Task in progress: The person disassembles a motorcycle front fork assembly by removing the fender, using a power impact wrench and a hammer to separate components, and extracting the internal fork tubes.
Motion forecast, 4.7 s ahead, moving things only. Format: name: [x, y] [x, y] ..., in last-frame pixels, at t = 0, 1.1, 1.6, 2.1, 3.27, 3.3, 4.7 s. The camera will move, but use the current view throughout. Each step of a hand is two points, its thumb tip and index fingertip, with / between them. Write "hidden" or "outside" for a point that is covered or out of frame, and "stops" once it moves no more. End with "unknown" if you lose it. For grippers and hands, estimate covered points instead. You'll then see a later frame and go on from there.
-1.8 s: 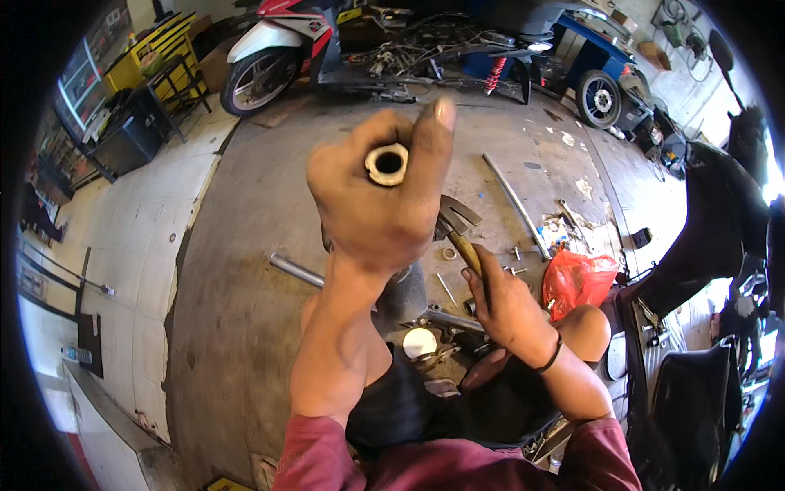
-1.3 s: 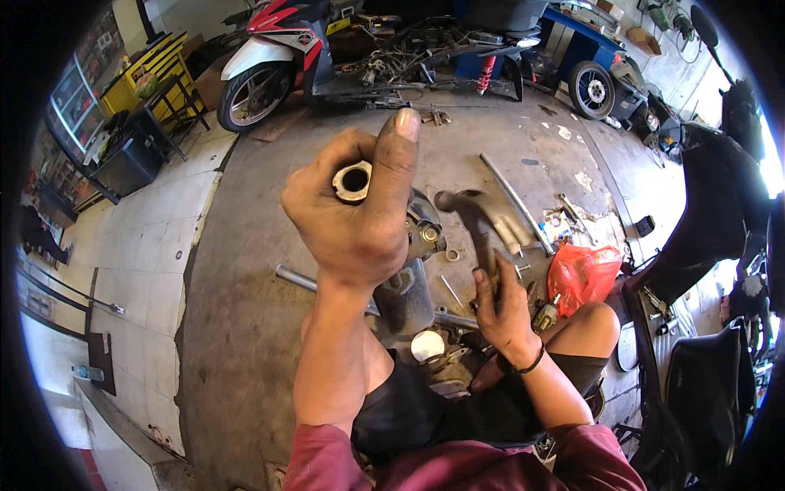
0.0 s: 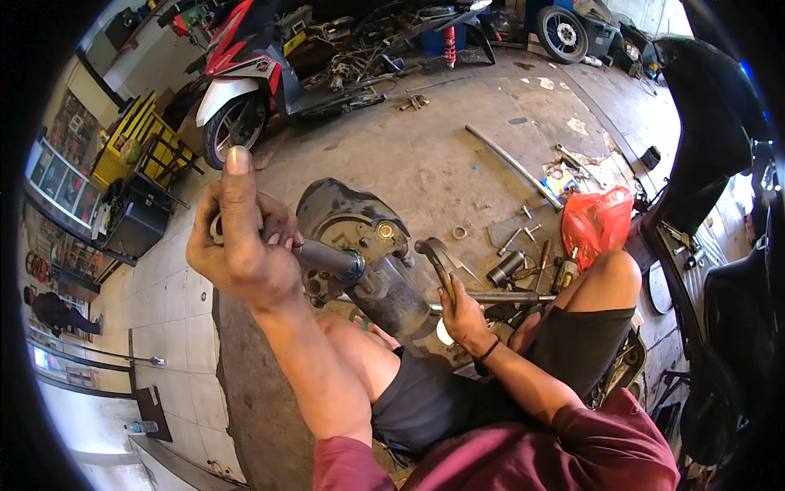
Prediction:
claw hammer: [442, 273] [447, 286] [471, 293] [465, 279] stops
steering stem with black fender: [353, 255] [369, 261] [364, 266] [344, 274] [348, 222] [352, 216] [409, 209]
chrome and grey fork leg: [394, 239] [428, 251] [435, 249] [370, 263] [530, 141] [544, 138] [587, 167]
left hand: [230, 151]/[257, 201] [209, 155]/[232, 221] [162, 193]/[186, 249] [134, 246]/[168, 289] [282, 126]/[298, 150] [290, 123]/[305, 147] [427, 159]/[404, 141]
right hand: [442, 293]/[451, 276] [448, 298]/[457, 285] [435, 290]/[442, 262] [387, 273]/[382, 251] [513, 173]/[516, 152] [525, 170]/[530, 149] [563, 184]/[564, 171]

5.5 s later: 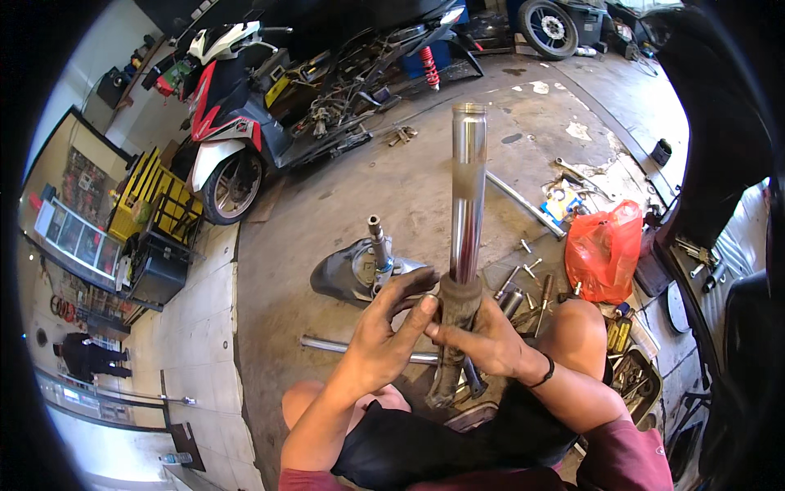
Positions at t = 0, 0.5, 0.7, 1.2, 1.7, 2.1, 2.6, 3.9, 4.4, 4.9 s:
chrome and grey fork leg: [460, 292] [432, 325] [422, 331] [404, 342] [402, 332] [408, 316] [429, 320] [392, 300] [397, 297] [383, 316]
left hand: [433, 303]/[429, 276] [415, 288]/[413, 263] [394, 285]/[397, 258] [351, 279]/[358, 251] [316, 259]/[326, 253] [344, 253]/[361, 253] [391, 278]/[422, 279] [369, 266]/[376, 235] [399, 286]/[377, 242] [338, 250]/[344, 286]
right hand: [432, 329]/[428, 299] [414, 368]/[409, 322] [416, 378]/[412, 330] [405, 376]/[404, 337] [406, 350]/[416, 316] [388, 344]/[405, 308] [400, 365]/[407, 336] [401, 372]/[393, 344] [400, 368]/[397, 340] [398, 382]/[390, 351]

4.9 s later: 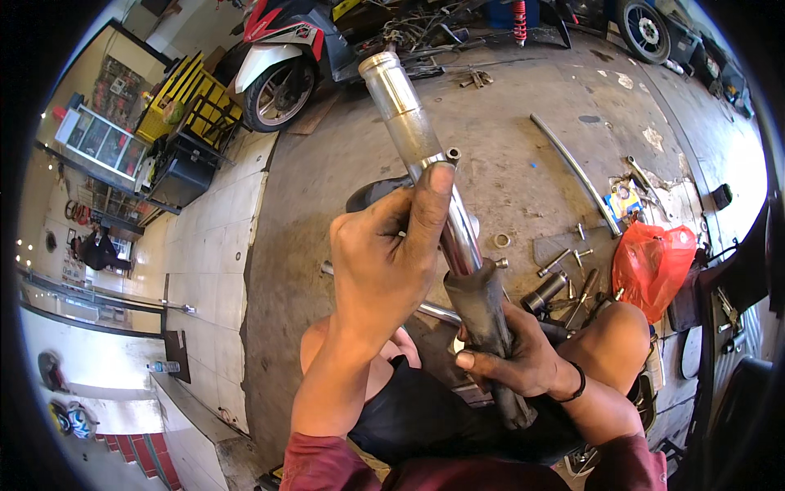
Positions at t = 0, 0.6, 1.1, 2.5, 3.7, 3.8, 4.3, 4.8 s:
chrome and grey fork leg: [470, 277] [468, 278] [444, 303] [457, 291] [466, 284] [465, 287] [461, 288] [472, 294]
left hand: [447, 176]/[428, 226] [405, 145]/[466, 193] [375, 123]/[436, 185] [452, 289]/[415, 177] [470, 256]/[437, 211] [465, 237]/[432, 212] [425, 163]/[420, 211] [430, 158]/[418, 231]
right hand: [459, 361]/[452, 318] [462, 367]/[465, 337] [460, 390]/[451, 365] [458, 362]/[475, 331] [466, 361]/[477, 328] [465, 361]/[476, 329] [463, 372]/[473, 333] [475, 378]/[476, 342]

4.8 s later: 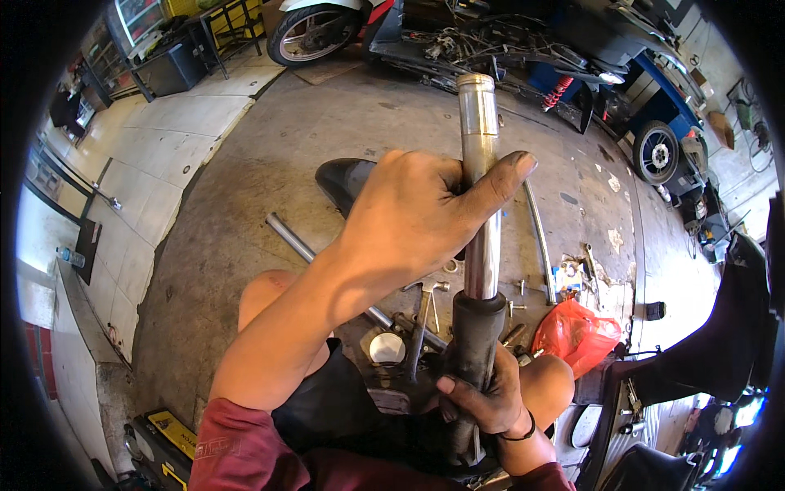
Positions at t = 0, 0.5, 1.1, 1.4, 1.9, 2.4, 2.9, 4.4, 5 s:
chrome and grey fork leg: [480, 302] [485, 300] [470, 292] [458, 294] [453, 306] [419, 323] [465, 326] [485, 326] [537, 336]
left hand: [525, 174]/[461, 226] [516, 246]/[477, 228] [504, 275]/[480, 206] [479, 209]/[448, 202] [491, 166]/[474, 210] [426, 140]/[418, 190] [509, 214]/[471, 232] [523, 266]/[495, 270] [543, 330]/[547, 297]
right hand: [437, 384]/[444, 349] [444, 384]/[448, 350] [427, 381]/[433, 351] [421, 386]/[426, 351] [413, 394]/[416, 359] [400, 412]/[389, 388] [436, 387]/[447, 359] [467, 423]/[453, 392] [537, 430]/[520, 422]

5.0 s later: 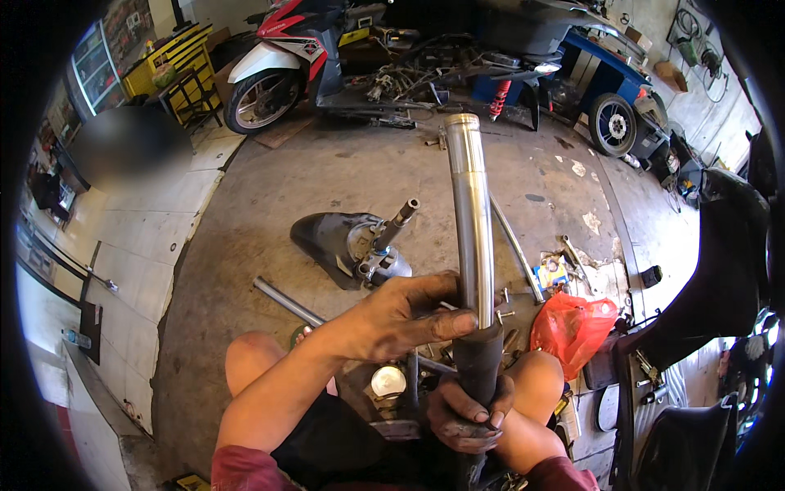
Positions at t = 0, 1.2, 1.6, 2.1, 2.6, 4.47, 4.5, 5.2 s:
chrome and grey fork leg: [478, 334] [634, 331] [641, 343] [584, 351] [514, 371] [459, 359] [461, 359] [495, 387]
chrome and grey fork leg: [437, 367] [437, 367] [477, 327] [412, 329] [406, 365] [419, 340] [420, 340] [424, 374]
left hand: [474, 327]/[484, 298] [477, 392]/[477, 379] [480, 337]/[472, 325] [377, 299]/[429, 308] [356, 327]/[421, 341] [433, 359]/[418, 314] [436, 359]/[418, 314] [458, 392]/[448, 348]
right hand: [506, 421]/[485, 416] [613, 396]/[608, 376] [614, 414]/[608, 392] [551, 424]/[546, 397] [488, 435]/[490, 410] [455, 445]/[440, 394] [458, 446]/[440, 395] [478, 453]/[459, 404]

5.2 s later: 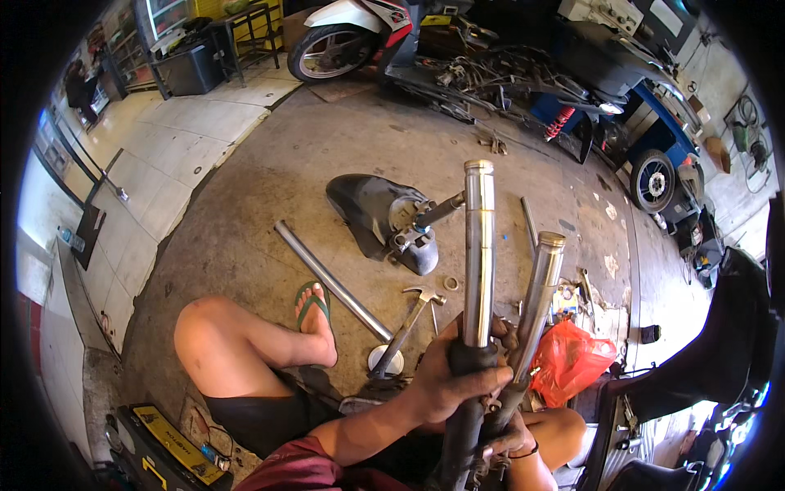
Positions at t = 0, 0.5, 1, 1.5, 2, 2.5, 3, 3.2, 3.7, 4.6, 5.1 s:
chrome and grey fork leg: [514, 388] [526, 352] [506, 348] [494, 351] [490, 345] [485, 397] [474, 365] [476, 367] [478, 366] [478, 339] [519, 343]
chrome and grey fork leg: [473, 354] [446, 348] [430, 344] [435, 356] [442, 364] [434, 348] [425, 350] [429, 358] [441, 371] [372, 355] [394, 388]
left hand: [507, 377]/[501, 332] [486, 352]/[460, 316] [469, 338]/[449, 312] [479, 353]/[449, 318] [485, 366]/[452, 324] [457, 334]/[453, 325] [413, 291]/[457, 319] [410, 297]/[460, 310] [386, 281]/[470, 312] [241, 293]/[396, 298] [350, 460]/[424, 345]
right hand: [483, 451]/[472, 398] [481, 399]/[492, 381] [463, 403]/[478, 382] [458, 405]/[465, 377] [458, 401]/[462, 372] [458, 399]/[463, 370] [445, 394]/[458, 366] [451, 394]/[456, 365] [454, 391]/[460, 363] [472, 360]/[456, 362] [514, 353]/[494, 364]

